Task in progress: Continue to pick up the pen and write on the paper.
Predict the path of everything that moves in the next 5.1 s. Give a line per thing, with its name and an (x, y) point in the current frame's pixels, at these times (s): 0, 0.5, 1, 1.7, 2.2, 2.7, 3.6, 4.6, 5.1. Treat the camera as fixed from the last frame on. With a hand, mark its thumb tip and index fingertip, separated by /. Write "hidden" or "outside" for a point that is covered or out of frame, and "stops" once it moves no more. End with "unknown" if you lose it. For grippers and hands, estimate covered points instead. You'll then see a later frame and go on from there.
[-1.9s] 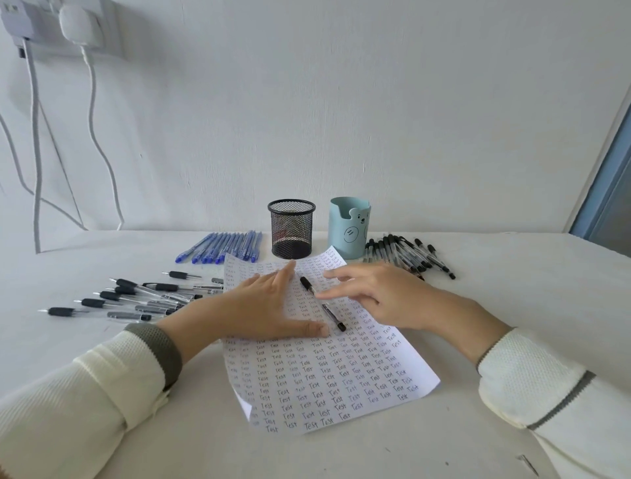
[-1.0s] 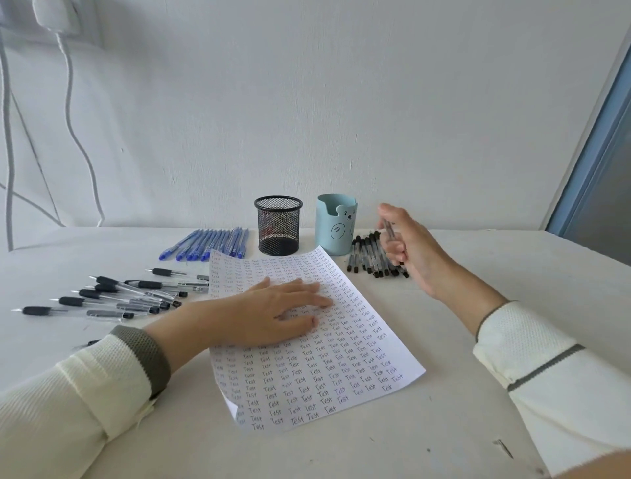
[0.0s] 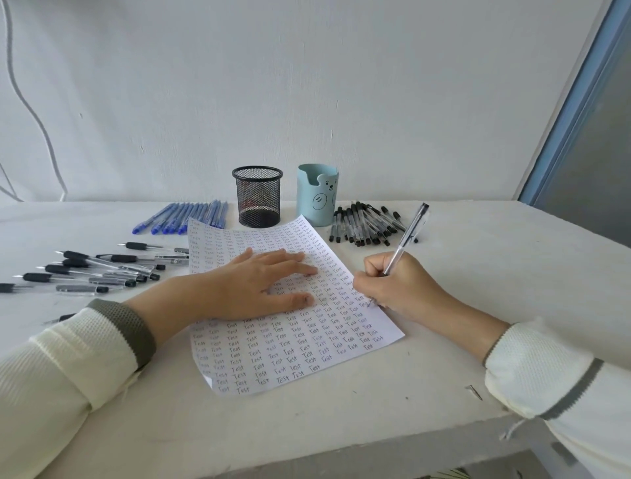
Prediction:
clear pen with black grip: (399, 252) (397, 254) (398, 253) (398, 252) (378, 214) (373, 195) (371, 217) hidden hidden
left hand: (310, 299)/(321, 270) (311, 298)/(320, 270) (312, 298)/(322, 270) (311, 298)/(322, 269) (310, 300)/(320, 269) (311, 299)/(320, 267) (311, 298)/(321, 267) (268, 231)/(279, 222) (173, 251)/(178, 247)
right hand: (358, 281)/(386, 285) (356, 284)/(383, 287) (359, 284)/(388, 286) (360, 285)/(389, 287) (356, 203)/(360, 227) (372, 182)/(361, 179) (366, 215)/(364, 209) (318, 250)/(315, 247) (318, 255)/(312, 251)

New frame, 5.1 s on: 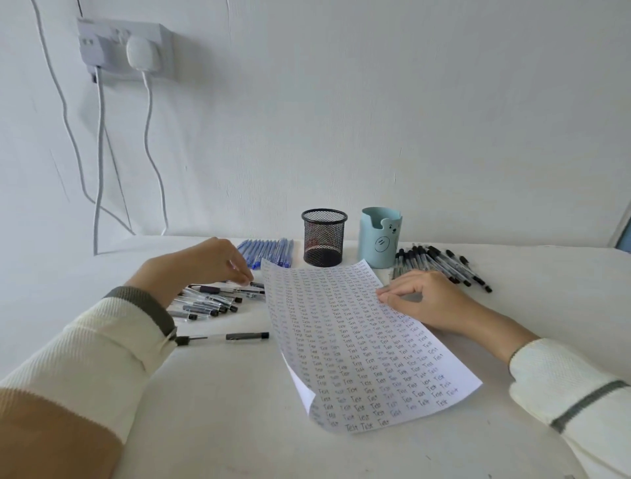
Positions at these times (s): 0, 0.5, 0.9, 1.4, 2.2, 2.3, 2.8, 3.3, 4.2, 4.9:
sheet of paper with handwriting: (363, 348) (385, 345) (387, 351) (381, 353) (383, 359) (384, 359) (364, 346) (364, 350) (359, 350) (359, 350)
clear pen with black grip: hidden (314, 241) (337, 305) (394, 267) (451, 243) (447, 252) (411, 280) (455, 292) (486, 304) (489, 303)
left hand: (248, 285)/(252, 282) (308, 242)/(313, 241) (333, 303)/(336, 300) (334, 311)/(336, 285) (371, 330)/(374, 303) (380, 334)/(374, 304) (373, 325)/(368, 303) (375, 331)/(375, 306) (384, 342)/(373, 306) (385, 342)/(374, 306)
right hand: (382, 299)/(375, 295) (382, 294)/(375, 295) (373, 298)/(367, 295) (414, 240)/(408, 248) (452, 228)/(419, 228) (443, 230)/(407, 242) (388, 290)/(391, 287) (390, 301)/(398, 303) (436, 333)/(469, 343) (441, 333)/(478, 343)

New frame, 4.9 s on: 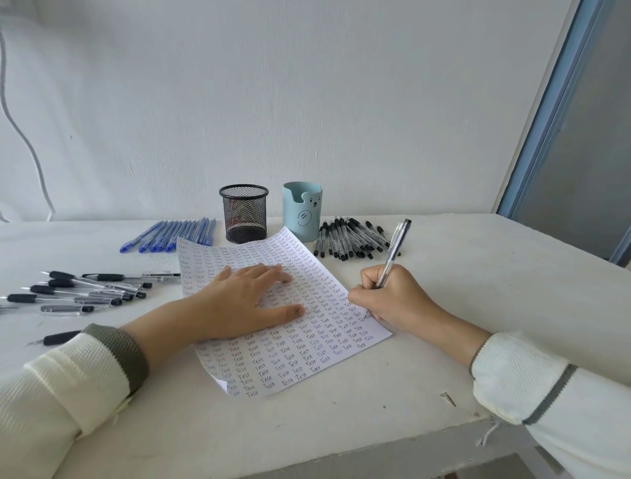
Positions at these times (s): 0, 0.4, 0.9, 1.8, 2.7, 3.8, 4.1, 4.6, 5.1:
clear pen with black grip: (390, 263) (389, 263) (400, 261) (378, 201) (346, 232) hidden hidden hidden hidden
clear pen with black grip: (138, 278) (138, 278) (138, 278) (138, 278) (138, 278) (145, 219) (174, 220) (231, 246) (268, 274)
left hand: (302, 309)/(296, 277) (301, 308)/(295, 277) (302, 308)/(296, 277) (302, 310)/(296, 276) (302, 308)/(298, 275) (152, 212)/(154, 216) (180, 212)/(183, 216) (244, 244)/(247, 245) (268, 290)/(248, 248)
right hand: (355, 295)/(382, 298) (356, 293)/(382, 297) (361, 274)/(376, 290) (376, 199)/(373, 199) (337, 234)/(331, 223) (283, 298)/(272, 273) (280, 289)/(273, 268) (283, 263)/(274, 256) (295, 280)/(261, 278)

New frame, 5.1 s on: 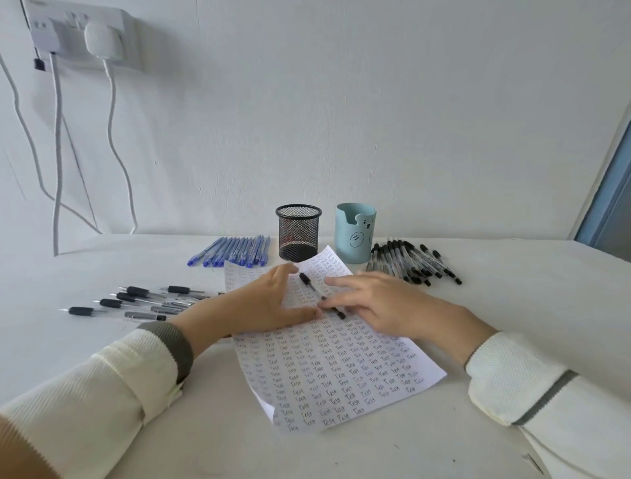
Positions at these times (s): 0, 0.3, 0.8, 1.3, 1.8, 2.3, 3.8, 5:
clear pen with black grip: (321, 295) (365, 253) (435, 216) (443, 313) (449, 302) (448, 301) (450, 300) (432, 225)
left hand: (322, 313)/(302, 268) (322, 312)/(314, 281) (355, 336)/(341, 302) (358, 339)/(374, 320) (361, 338)/(377, 321) (359, 338)/(376, 320) (357, 337)/(375, 321) (359, 337)/(376, 316)
right hand: (348, 303)/(315, 299) (353, 257)/(338, 247) (414, 197)/(391, 202) (386, 317)/(386, 326) (401, 330)/(437, 341) (404, 332)/(437, 337) (408, 335)/(442, 335) (423, 227)/(423, 221)

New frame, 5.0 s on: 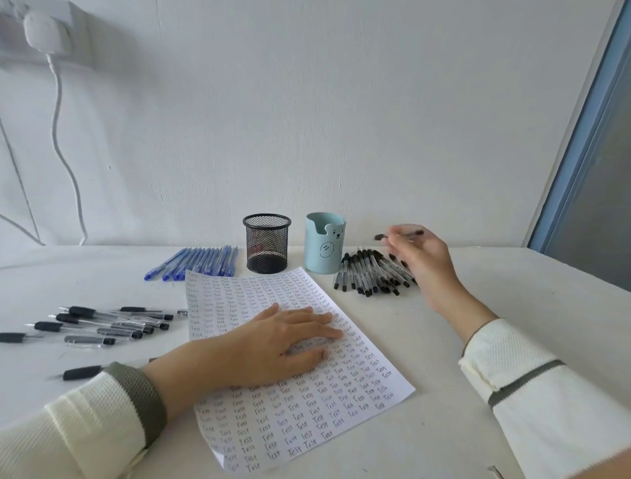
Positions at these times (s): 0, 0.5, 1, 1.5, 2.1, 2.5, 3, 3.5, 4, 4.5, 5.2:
clear pen with black grip: (399, 235) (380, 263) hidden hidden hidden hidden hidden hidden hidden hidden hidden
clear pen with black grip: hidden hidden hidden (163, 309) (295, 322) (287, 320) (379, 271) (387, 276) (361, 291) (407, 304) (425, 328)
left hand: (329, 352)/(346, 329) (330, 352)/(348, 330) (174, 307)/(178, 303) (180, 318)/(180, 305) (293, 321)/(302, 314) (299, 352)/(290, 274) (304, 349)/(304, 314) (315, 354)/(324, 319) (315, 344)/(323, 317) (317, 342)/(324, 314) (324, 359)/(336, 328)
right hand: (391, 237)/(390, 232) (367, 268)/(367, 258) (313, 334)/(300, 316) (313, 329)/(302, 316) (333, 315)/(310, 313) (311, 335)/(310, 324) (382, 223)/(346, 236) (367, 235)/(347, 244) (328, 291)/(330, 295) (330, 318)/(356, 326) (369, 357)/(405, 372)

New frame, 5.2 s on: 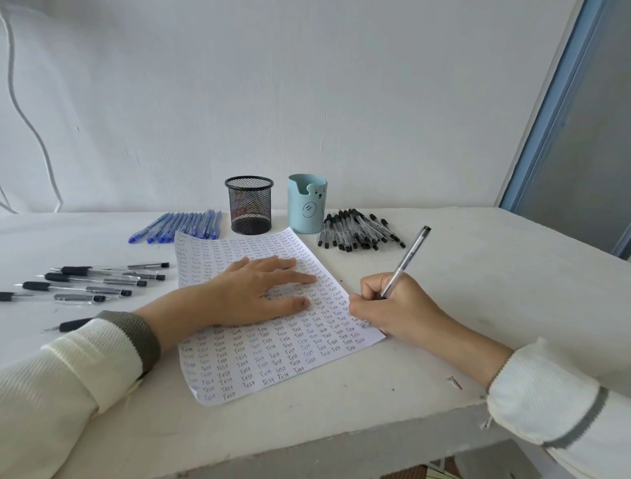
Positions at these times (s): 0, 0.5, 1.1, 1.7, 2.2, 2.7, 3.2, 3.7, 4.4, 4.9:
clear pen with black grip: (399, 272) (396, 274) (399, 271) (401, 271) (399, 270) (375, 224) (355, 206) (352, 213) (345, 228) (343, 227)
right hand: (350, 301)/(381, 310) (349, 306)/(380, 313) (355, 306)/(384, 312) (359, 305)/(389, 311) (358, 306)/(387, 312) (361, 191)/(346, 215) (352, 194)/(345, 198) (352, 194)/(339, 194) (345, 229)/(327, 231) (322, 237)/(323, 226)

